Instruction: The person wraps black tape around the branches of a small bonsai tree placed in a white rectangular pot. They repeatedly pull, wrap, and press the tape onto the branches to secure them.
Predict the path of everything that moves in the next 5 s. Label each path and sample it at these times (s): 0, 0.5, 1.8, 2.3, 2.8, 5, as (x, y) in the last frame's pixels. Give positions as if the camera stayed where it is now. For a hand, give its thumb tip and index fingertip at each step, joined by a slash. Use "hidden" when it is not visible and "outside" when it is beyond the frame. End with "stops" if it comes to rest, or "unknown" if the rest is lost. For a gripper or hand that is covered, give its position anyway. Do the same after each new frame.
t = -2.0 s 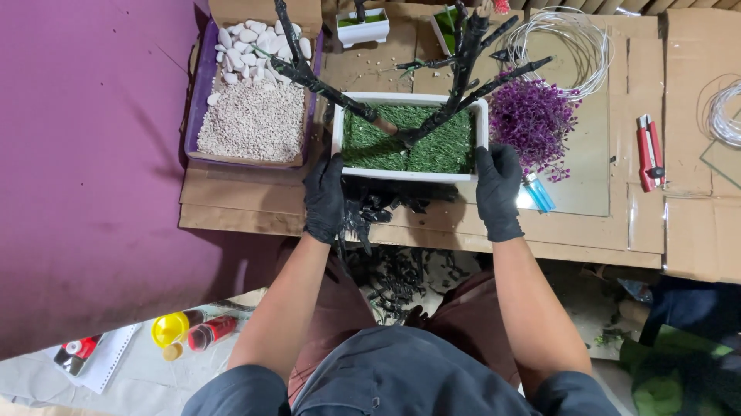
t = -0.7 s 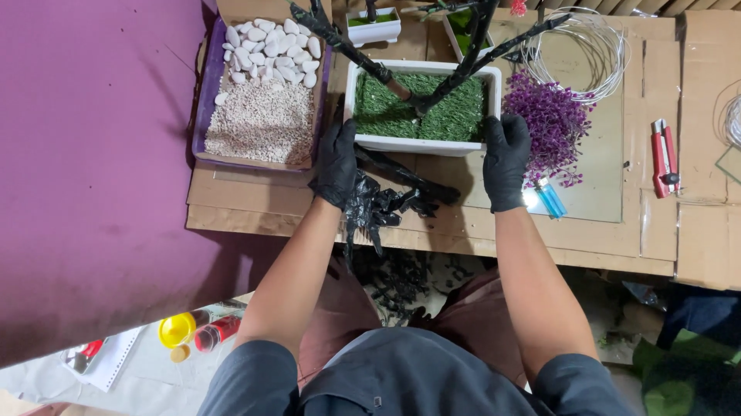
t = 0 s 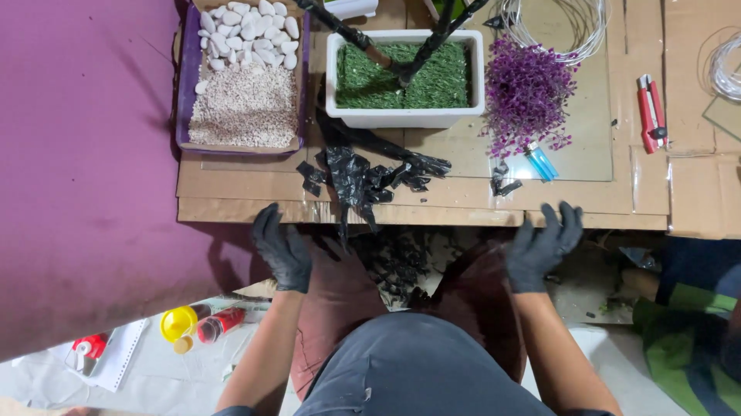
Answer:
left hand: (290, 227)/(279, 212) (296, 272)/(297, 267) (349, 154)/(325, 128) (345, 165)/(325, 141) (344, 168)/(326, 141) (336, 136)/(326, 109)
right hand: (525, 219)/(539, 206) (524, 318)/(521, 325) unknown

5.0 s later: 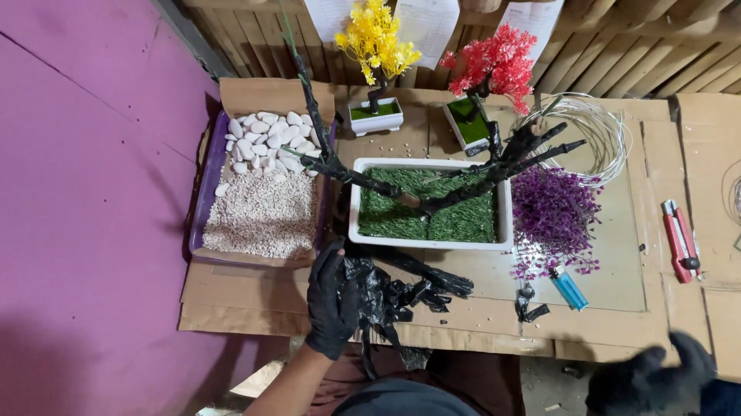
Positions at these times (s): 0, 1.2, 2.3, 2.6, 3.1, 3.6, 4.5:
long strip of black tape: hidden hidden (430, 279) (450, 275) (462, 265) (445, 265) (459, 254)
left hand: (349, 281)/(340, 252) (354, 218)/(352, 209) (421, 298)/(419, 271) (428, 286)/(433, 268) (418, 292)/(422, 282) (372, 277)/(374, 257) (373, 253)/(372, 222)
right hand: (662, 348)/(679, 335) (495, 223)/(500, 216) (439, 276)/(446, 273) (470, 253)/(479, 249) (502, 246)/(518, 241) (528, 261)/(531, 251) (530, 263)/(522, 246)

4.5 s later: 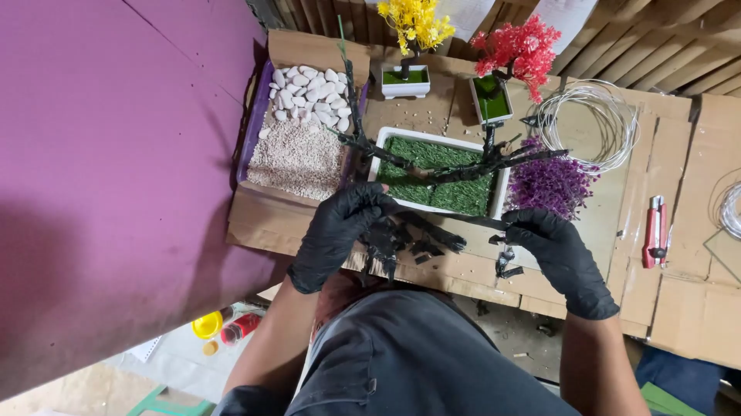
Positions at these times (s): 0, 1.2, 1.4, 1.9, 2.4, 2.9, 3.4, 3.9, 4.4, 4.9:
long strip of black tape: (452, 216) (418, 213) (416, 219) (434, 214) (427, 208) (437, 235) (397, 208) (408, 206) (407, 209) (413, 204)
left hand: (387, 207)/(389, 184) (413, 265)/(410, 200) (417, 249)/(418, 196) (435, 238)/(438, 195) (394, 192)/(401, 183) (306, 156)/(309, 140) (382, 203)/(388, 194) (393, 194)/(399, 184) (375, 185)/(378, 180) (366, 183)/(372, 176)
right hand: (507, 231)/(504, 217) (431, 220)/(432, 215) (418, 227)/(419, 224) (437, 218)/(440, 221) (456, 218)/(457, 217) (465, 221)/(465, 220) (392, 233)/(403, 182) (411, 220)/(411, 222) (424, 235)/(424, 230) (443, 212)/(442, 213)

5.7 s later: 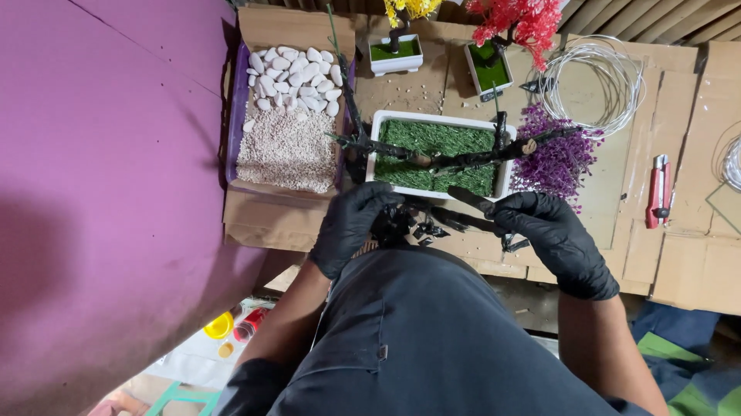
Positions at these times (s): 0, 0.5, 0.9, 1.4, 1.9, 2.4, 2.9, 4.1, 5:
long strip of black tape: (469, 199) (469, 211) (451, 222) (436, 206) (415, 202) (404, 186) (400, 178) (420, 194) (488, 221)
left hand: (398, 193)/(399, 184) (390, 185)/(397, 175) (453, 237)/(458, 221) (396, 208)/(398, 203) (354, 183)/(358, 177) (311, 155)/(313, 152) (288, 150)/(293, 147) (305, 171)/(307, 172) (474, 220)/(475, 221)
right hand: (494, 211)/(493, 210) (484, 220)/(480, 218) (463, 232)/(458, 224) (480, 211)/(482, 205) (477, 225)/(475, 216) (499, 227)/(498, 221) (510, 206)/(508, 203) (552, 203)/(545, 198) (486, 232)/(493, 207)

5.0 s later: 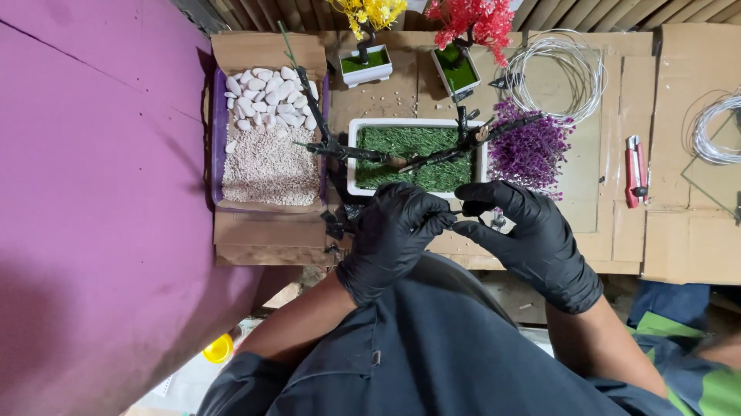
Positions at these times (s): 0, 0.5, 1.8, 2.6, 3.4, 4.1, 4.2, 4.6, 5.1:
long strip of black tape: (459, 211) (447, 218) (427, 208) (405, 210) (430, 188) (453, 181) (448, 180) (393, 186) (390, 171)
left hand: (446, 211)/(447, 213) (443, 216)/(435, 230) (426, 192)/(426, 184) (382, 195)/(374, 188) (326, 186)/(325, 180) (366, 179)/(365, 173) (370, 177)/(370, 170) (385, 181)/(383, 175) (378, 172)/(375, 166)
right hand: (459, 222)/(461, 197) (453, 218)/(452, 215) (397, 222)/(404, 180) (433, 230)/(430, 224) (535, 197)/(529, 196) (566, 168)/(592, 145) (524, 175)/(535, 161) (385, 199)/(391, 179) (403, 170)/(406, 164)

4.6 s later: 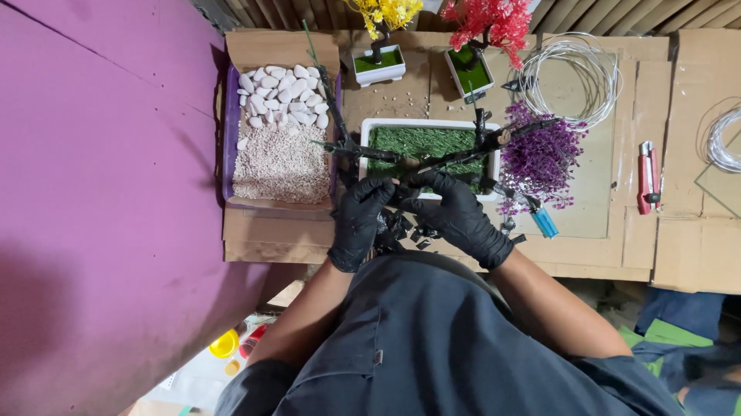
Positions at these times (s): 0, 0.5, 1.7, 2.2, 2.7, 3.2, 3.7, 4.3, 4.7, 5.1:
long strip of black tape: (408, 188) (406, 173) (399, 163) (399, 160) (401, 156) (404, 153) stops
left hand: (400, 183)/(398, 177) (393, 174)/(390, 168) (387, 161)/(377, 168) (387, 158)/(383, 157) (387, 159)/(386, 148) (401, 153)/(403, 137) (400, 149)/(403, 128) (408, 154)/(411, 145) (403, 152)/(408, 143) (407, 144)/(405, 141)
right hand: (400, 201)/(405, 181) (419, 173)/(422, 166) (416, 156)/(422, 149) (416, 144)/(418, 134) (415, 144)/(412, 138) (423, 149)/(414, 138) (419, 148)/(411, 134) (421, 147)/(414, 138) (420, 144)/(415, 135) (418, 159)/(416, 126)

